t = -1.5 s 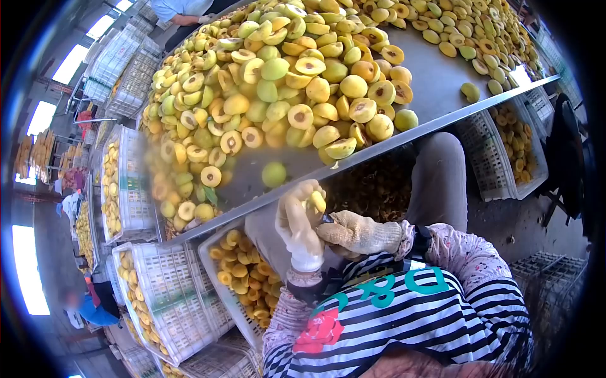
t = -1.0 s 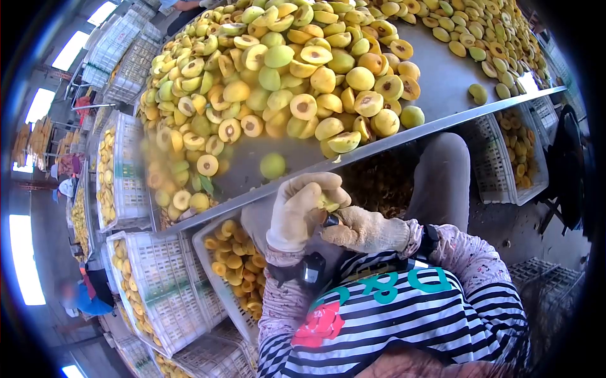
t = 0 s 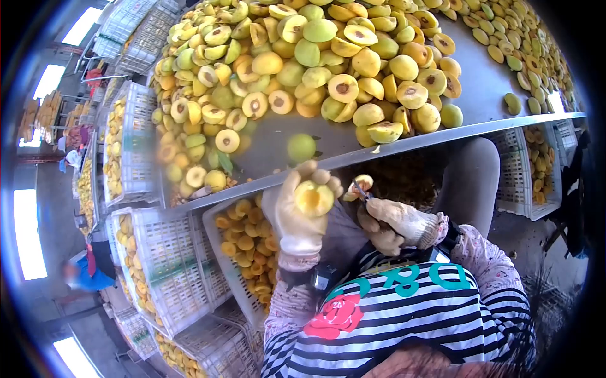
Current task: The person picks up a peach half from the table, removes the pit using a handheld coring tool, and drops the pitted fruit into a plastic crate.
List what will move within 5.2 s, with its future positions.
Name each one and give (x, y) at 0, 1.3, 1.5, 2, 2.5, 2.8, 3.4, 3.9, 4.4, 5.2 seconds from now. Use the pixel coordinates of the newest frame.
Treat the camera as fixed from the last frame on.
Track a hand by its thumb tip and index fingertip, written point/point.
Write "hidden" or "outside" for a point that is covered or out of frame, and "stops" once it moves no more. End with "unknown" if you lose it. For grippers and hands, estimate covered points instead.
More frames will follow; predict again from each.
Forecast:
metal loop coring tool: (361, 193) (484, 151) (475, 153) (408, 193) (375, 199) (357, 186) (355, 191) (344, 217) (347, 217) (352, 210)
green peach half: (301, 147) (301, 147) (301, 147) (301, 147) (301, 147) (301, 147) (335, 180) (329, 202) (332, 210) (347, 194)
left hand: (290, 174)/(310, 165) (375, 184)/(372, 184) (382, 170)/(378, 172) (430, 176)/(429, 184) (286, 223)/(293, 224) (288, 171)/(278, 151) (311, 166)/(339, 147) (314, 201)/(335, 182) (319, 211)/(336, 191) (350, 175)/(372, 171)
right hand: (369, 199)/(377, 228) (476, 159)/(472, 175) (470, 159)/(461, 174) (406, 208)/(407, 198) (378, 215)/(381, 197) (353, 209)/(355, 201) (353, 207)/(350, 207) (336, 233)/(340, 216) (339, 234)/(349, 235) (343, 223)/(354, 228)

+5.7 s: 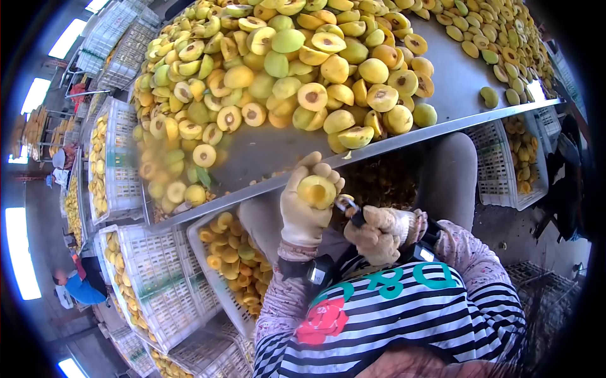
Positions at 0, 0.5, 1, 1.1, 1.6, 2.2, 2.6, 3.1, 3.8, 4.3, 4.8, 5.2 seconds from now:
metal loop coring tool: (352, 212) (337, 222) (316, 224) (303, 233) (322, 230) (337, 213) (341, 217) (326, 229) (321, 235) (318, 245) (318, 233) (320, 243)
yellow peach half with leaf: (204, 155) (202, 157) (259, 167) (280, 198) (306, 203) (324, 194) (316, 203) (311, 210) (309, 215) (313, 218) (319, 206) (319, 214)
left hand: (300, 168)/(314, 156) (182, 181)/(186, 174) (253, 179)/(246, 170) (260, 209)/(265, 197) (265, 206)/(295, 198) (318, 184)/(332, 186) (313, 206)/(328, 186) (292, 209)/(315, 207) (293, 219)/(312, 213) (309, 221)/(329, 202) (303, 200)/(314, 184) (293, 212)/(305, 186)
right hand: (368, 210)/(377, 239) (334, 247)/(336, 231) (320, 242)/(318, 230) (306, 253)/(302, 243) (311, 244)/(316, 246) (328, 231)/(328, 220) (335, 236)/(340, 221) (329, 242)/(334, 225) (319, 254)/(318, 231) (312, 260)/(329, 271) (306, 251)/(314, 243) (311, 254)/(328, 264)

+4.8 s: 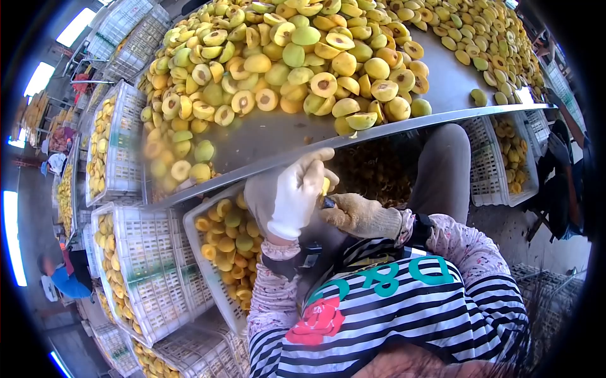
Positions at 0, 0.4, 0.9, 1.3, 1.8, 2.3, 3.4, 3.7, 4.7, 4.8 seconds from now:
metal loop coring tool: (328, 201) (330, 207) (334, 204) (365, 163) (343, 180) (331, 202) (363, 155) (347, 164) (347, 172) (349, 174)
yellow peach half with leaf: (324, 186) (326, 192) (337, 185) (322, 161) (323, 195) (314, 210) (282, 225) hidden hidden hidden
pale green peach half: (204, 151) (204, 151) (204, 151) (204, 151) (204, 151) (204, 151) (204, 151) (204, 151) (334, 158) (336, 160)
left hand: (318, 162)/(327, 152) (310, 169)/(321, 148) (343, 164)/(366, 150) (303, 161)/(311, 137) (308, 194)/(314, 171) (304, 188)/(308, 188) (305, 237)/(270, 211) (222, 240)/(223, 238) (324, 142)/(337, 137) (323, 146)/(337, 139)
right hand: (316, 216)/(322, 215) (323, 216)/(337, 232) (336, 211)/(343, 232) (355, 189)/(353, 190) (334, 215)/(322, 193) (320, 224)/(316, 202) (344, 170)/(346, 168) (332, 186)/(336, 184) (344, 179)/(338, 183) (345, 179)/(340, 186)

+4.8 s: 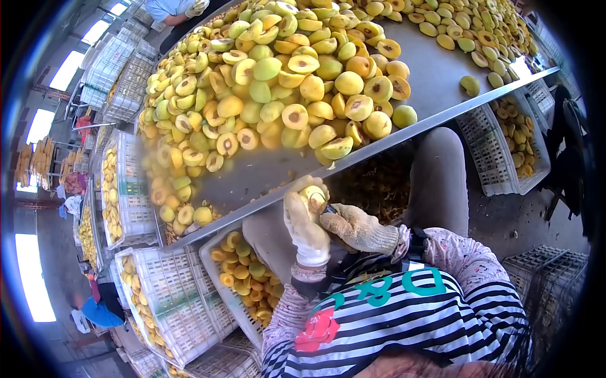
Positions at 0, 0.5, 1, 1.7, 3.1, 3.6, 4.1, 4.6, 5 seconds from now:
metal loop coring tool: (329, 209) (331, 225) (325, 234) (327, 210) (307, 227) (316, 230) (320, 228) (327, 221) (323, 224)
pale green peach half: (313, 198) (325, 210) (320, 216) (254, 236) hidden hidden hidden hidden hidden
yellow-green peach half: (215, 162) (215, 162) (215, 162) (215, 162) (280, 214) (297, 224) (300, 221) (312, 209) (313, 211)
left hand: (289, 195)/(309, 180) (311, 200)/(329, 198) (302, 205)/(312, 189) (232, 233)/(240, 217) (278, 206)/(283, 195) (270, 212)/(288, 201) (280, 203)/(290, 186) (297, 193)/(305, 177) (313, 192)/(325, 184)
right hand: (322, 218)/(324, 220) (324, 241)/(324, 232) (326, 236)/(337, 258) (329, 220)/(337, 241) (307, 244)/(309, 237) (310, 245)/(316, 230) (312, 243)/(313, 226) (317, 234)/(319, 219) (313, 237)/(319, 231)

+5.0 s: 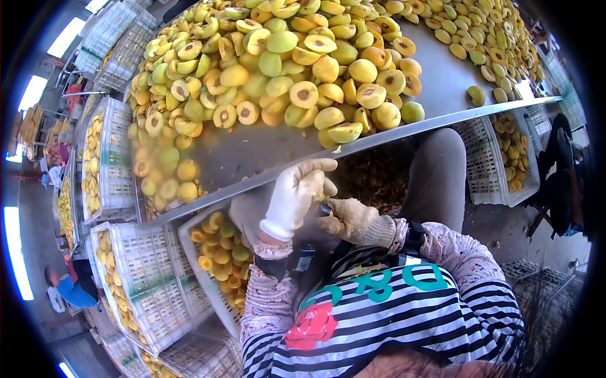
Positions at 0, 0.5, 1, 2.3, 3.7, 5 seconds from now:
metal loop coring tool: (324, 209) (315, 207) (314, 209) (317, 208) (327, 239) (352, 168)
yellow-green peach half: (317, 194) (246, 224) hidden hidden hidden hidden
yellow peach half: (187, 170) (187, 170) (185, 173) (303, 187) (322, 211) hidden
left hand: (320, 173)/(331, 167) (229, 212)/(236, 196) (182, 190)/(180, 181) (277, 177)/(297, 170) (304, 180)/(322, 204) (304, 138)/(271, 100)
right hand: (314, 222)/(318, 216) (333, 207)/(337, 237) (321, 220)/(331, 242) (306, 220)/(314, 229) (342, 236)/(351, 262) (352, 183)/(363, 202)

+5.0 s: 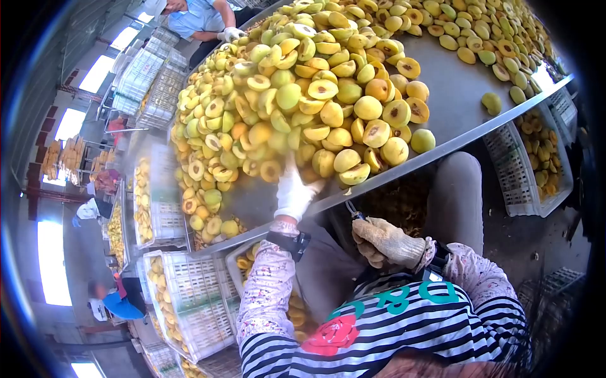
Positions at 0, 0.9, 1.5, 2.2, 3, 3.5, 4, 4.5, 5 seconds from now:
metal loop coring tool: (354, 212) (320, 246) (317, 255) (322, 256) (316, 265) (327, 278) (337, 231) (324, 248) (333, 237)
orange-yellow peach half: hidden (288, 252) (294, 255) (297, 255) (294, 262) (303, 251) (328, 242) hidden hidden
left hand: (320, 181)/(288, 150) (270, 244)/(289, 230) (276, 239)/(291, 233) (281, 239)/(293, 223) (290, 248)/(311, 242) (292, 229)/(308, 218) (316, 236)/(326, 230) (256, 274)/(252, 273) (255, 185)/(254, 176)
right hand: (354, 225)/(366, 241) (313, 259)/(320, 260) (308, 268)/(314, 258) (309, 271)/(314, 257) (311, 276)/(329, 287) (326, 291)/(342, 297) (333, 248)/(337, 233) (323, 267)/(335, 268) (329, 259)/(344, 261)

